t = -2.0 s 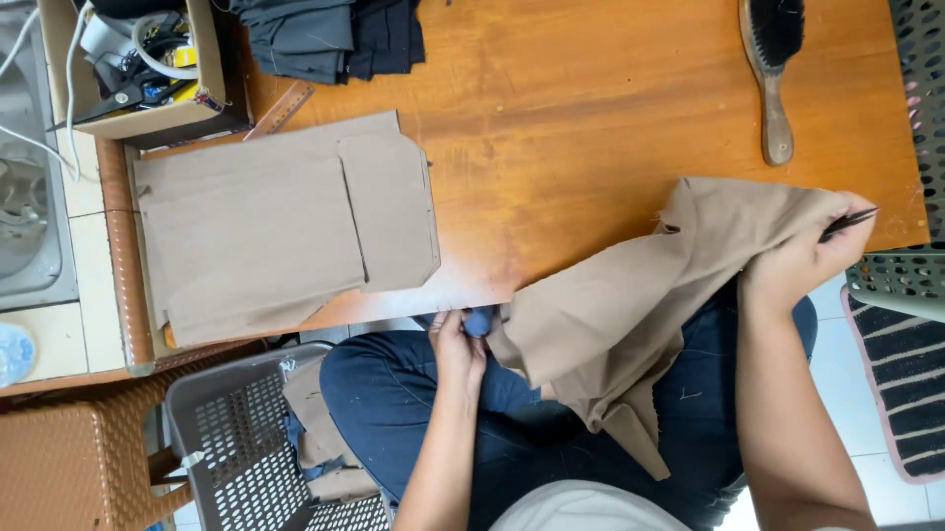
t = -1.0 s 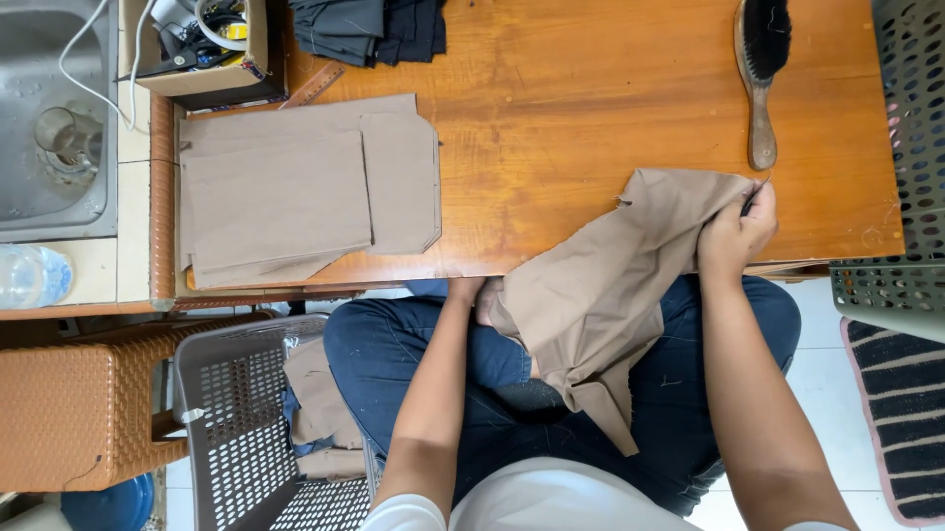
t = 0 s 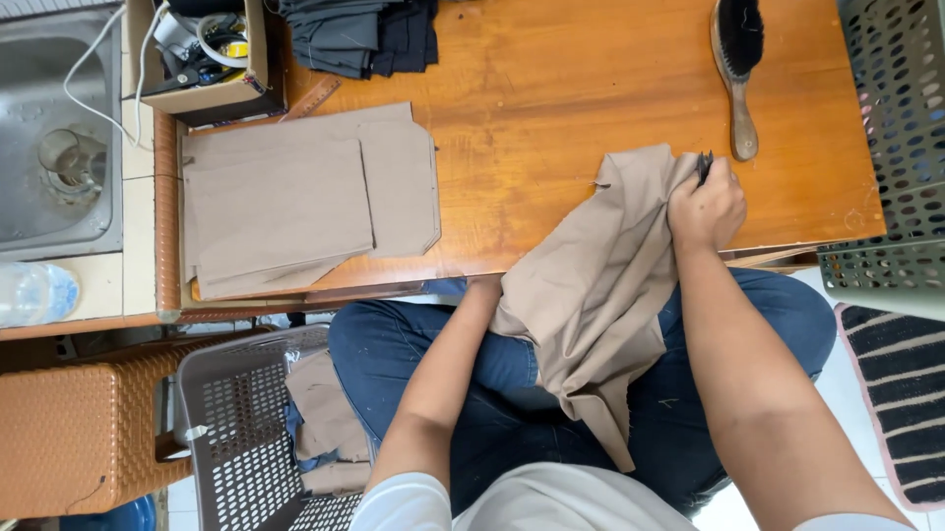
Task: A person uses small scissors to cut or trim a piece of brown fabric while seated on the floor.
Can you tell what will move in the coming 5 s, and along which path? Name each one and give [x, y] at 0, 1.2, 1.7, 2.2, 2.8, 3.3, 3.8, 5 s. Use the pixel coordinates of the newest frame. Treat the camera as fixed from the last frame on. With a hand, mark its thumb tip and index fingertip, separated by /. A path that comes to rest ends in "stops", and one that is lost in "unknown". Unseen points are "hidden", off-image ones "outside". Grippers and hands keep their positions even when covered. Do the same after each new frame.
brown fabric piece: [602, 280] [602, 298] [601, 289] [590, 287] [596, 279] [600, 272] [605, 283] [569, 451]
small black scissors: [703, 168] [696, 178] [689, 175] [683, 178] [681, 180] [679, 183] [710, 219] outside
left hand: [472, 309]/[458, 292] [476, 308]/[463, 278] [507, 320]/[513, 306] [510, 224]/[519, 222] [527, 222]/[550, 186] [527, 227]/[548, 194] [530, 234]/[551, 214] outside/[527, 523]
right hand: [699, 181]/[705, 184] [694, 190]/[703, 193] [687, 192]/[697, 192] [683, 189]/[690, 196] [680, 188]/[683, 198] [681, 188]/[683, 200] [691, 209]/[688, 220] outside/[627, 504]

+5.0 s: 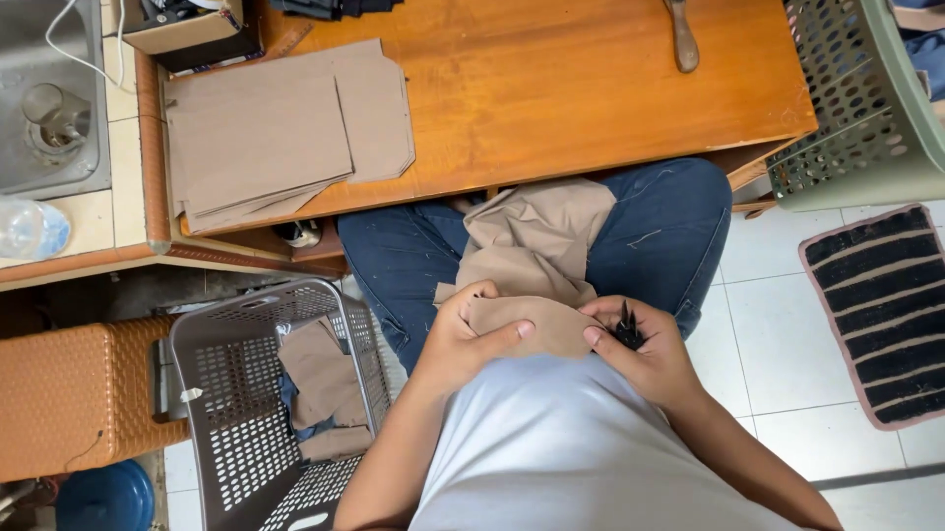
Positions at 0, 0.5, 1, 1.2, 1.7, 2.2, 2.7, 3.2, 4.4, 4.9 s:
brown fabric piece: [532, 265] [536, 284] [527, 293] [525, 290] [521, 291] [517, 289] [512, 289] [512, 289] [525, 290] [524, 295]
small black scissors: [628, 327] [644, 345] [611, 367] [610, 356] [594, 370] [590, 369] [583, 371] [588, 373] [602, 346] [614, 349]
left hand: [527, 337]/[498, 325] [500, 300]/[520, 304] [535, 371]/[525, 332] [535, 355]/[537, 339] [547, 351]/[537, 350] [545, 343]/[520, 365] [544, 340]/[512, 360] [541, 344]/[526, 355] [514, 320]/[521, 321] [486, 311]/[470, 300]
right hand: [587, 333]/[586, 312] [602, 352]/[603, 349] [578, 376]/[577, 379] [584, 365]/[579, 361] [594, 344]/[576, 379] [587, 344]/[583, 386] [582, 344]/[587, 389] [582, 342]/[585, 388] [581, 348]/[566, 343] [590, 352]/[584, 357]

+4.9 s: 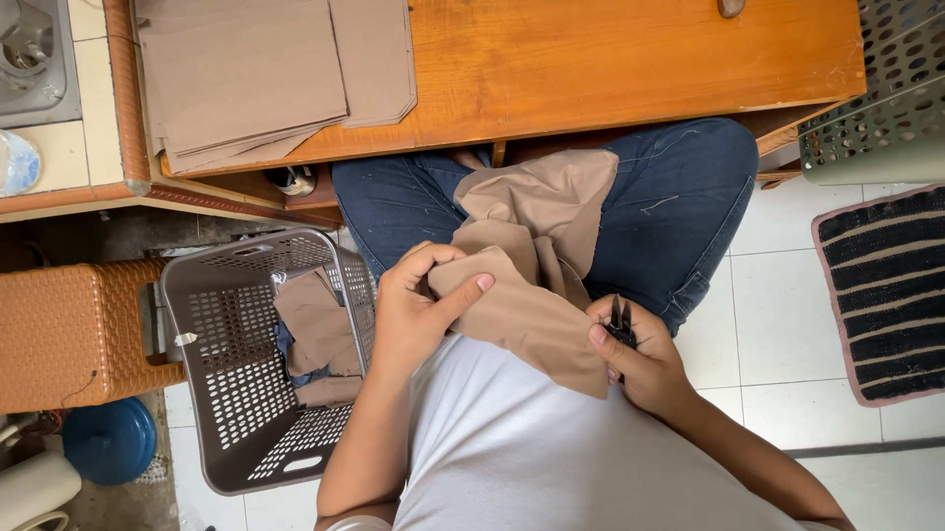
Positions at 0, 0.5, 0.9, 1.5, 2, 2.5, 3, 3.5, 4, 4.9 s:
brown fabric piece: [529, 263] [525, 265] [523, 265] [523, 263] [530, 262] [529, 259] [528, 252] stops
small black scissors: [620, 324] [619, 321] [620, 321] [614, 325] [611, 329] [612, 331] [609, 332] [580, 320] stops
left hand: [487, 278]/[470, 265] [473, 291]/[446, 247] [431, 253]/[435, 239] [467, 281]/[474, 271] [523, 291]/[503, 257] [525, 280]/[537, 292] [572, 329]/[524, 306] [573, 326]/[529, 309] stops
right hand: [595, 326]/[587, 331] [596, 324]/[588, 325] [597, 324]/[587, 325] [592, 325]/[583, 333] [587, 338]/[586, 348] [587, 339]/[588, 351] [603, 330]/[588, 344] stops

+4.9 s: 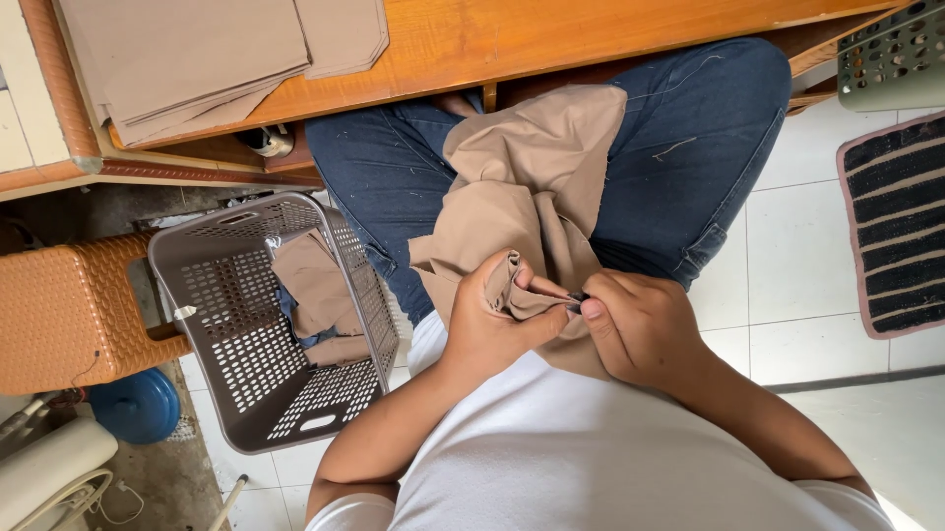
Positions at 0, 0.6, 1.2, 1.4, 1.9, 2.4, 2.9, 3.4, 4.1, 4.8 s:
right hand: [590, 296]/[598, 323] [600, 293]/[596, 321] [593, 296]/[590, 314] [594, 295]/[592, 315] [591, 294]/[586, 310] [600, 290]/[590, 318] [592, 295]/[585, 303] [592, 295]/[584, 314] stops

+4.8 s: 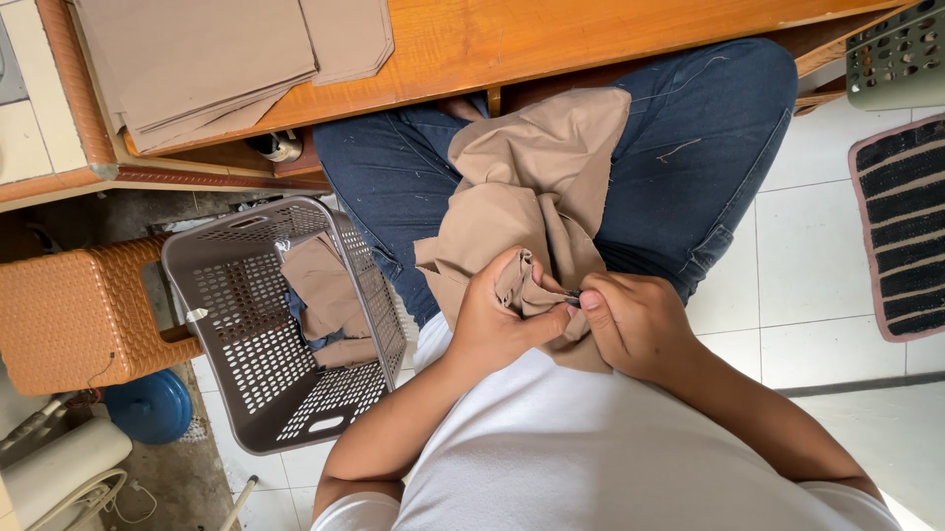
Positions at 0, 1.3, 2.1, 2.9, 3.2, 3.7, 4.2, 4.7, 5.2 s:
small black scissors: [573, 298] [572, 298] [577, 299] [638, 291] [681, 293] [691, 278] [614, 296] [615, 292] [609, 274]
left hand: [568, 309]/[540, 287] [563, 311]/[541, 287] [571, 309]/[543, 284] [525, 260]/[527, 274] [512, 281]/[514, 273] [495, 265]/[516, 284] [545, 295]/[555, 304] [531, 276]/[528, 328] [549, 302]/[537, 315]
right hand: [593, 290]/[588, 314] [589, 291]/[582, 305] [590, 291]/[581, 293] [600, 291]/[600, 295] [639, 289]/[640, 299] [647, 281]/[652, 282] [559, 312]/[571, 276] [566, 291]/[565, 292] [592, 274]/[577, 296]

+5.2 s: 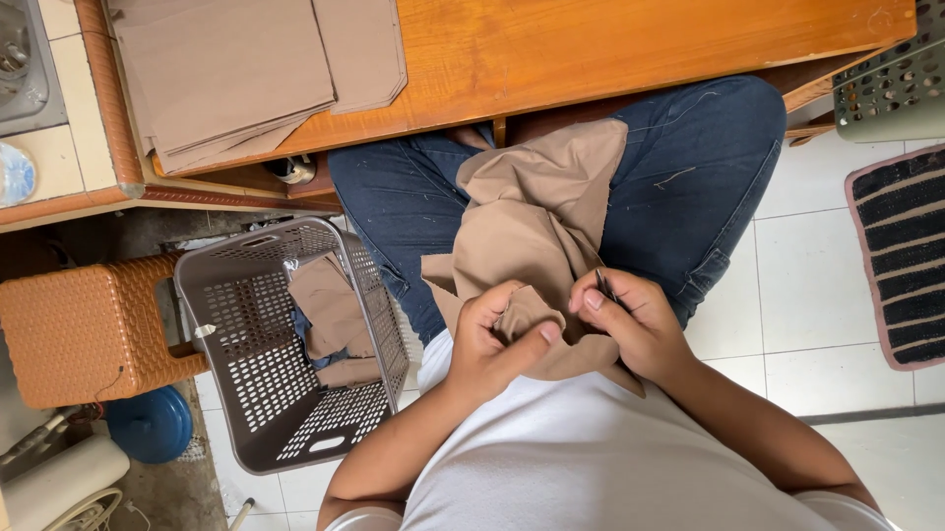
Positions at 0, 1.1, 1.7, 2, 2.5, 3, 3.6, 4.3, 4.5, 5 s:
small black scissors: [607, 291] [625, 315] [618, 328] [617, 322] [602, 320] [580, 326] [578, 326] [576, 325] [576, 325] [581, 314]
left hand: [550, 316]/[538, 328] [514, 298]/[535, 297] [508, 299]/[525, 301] [557, 322]/[521, 307] [585, 330]/[530, 334] [580, 331]/[536, 334] [581, 333]/[540, 334] [577, 328]/[536, 329] [579, 329]/[540, 329] [580, 326]/[545, 311]
right hand: [591, 290]/[577, 311] [578, 312]/[586, 309] [568, 345]/[580, 319] [565, 338]/[577, 317] [617, 320]/[593, 316] [602, 309]/[592, 336] [599, 312]/[586, 332] [598, 309]/[583, 329] [595, 310]/[581, 326] [601, 297]/[591, 330]

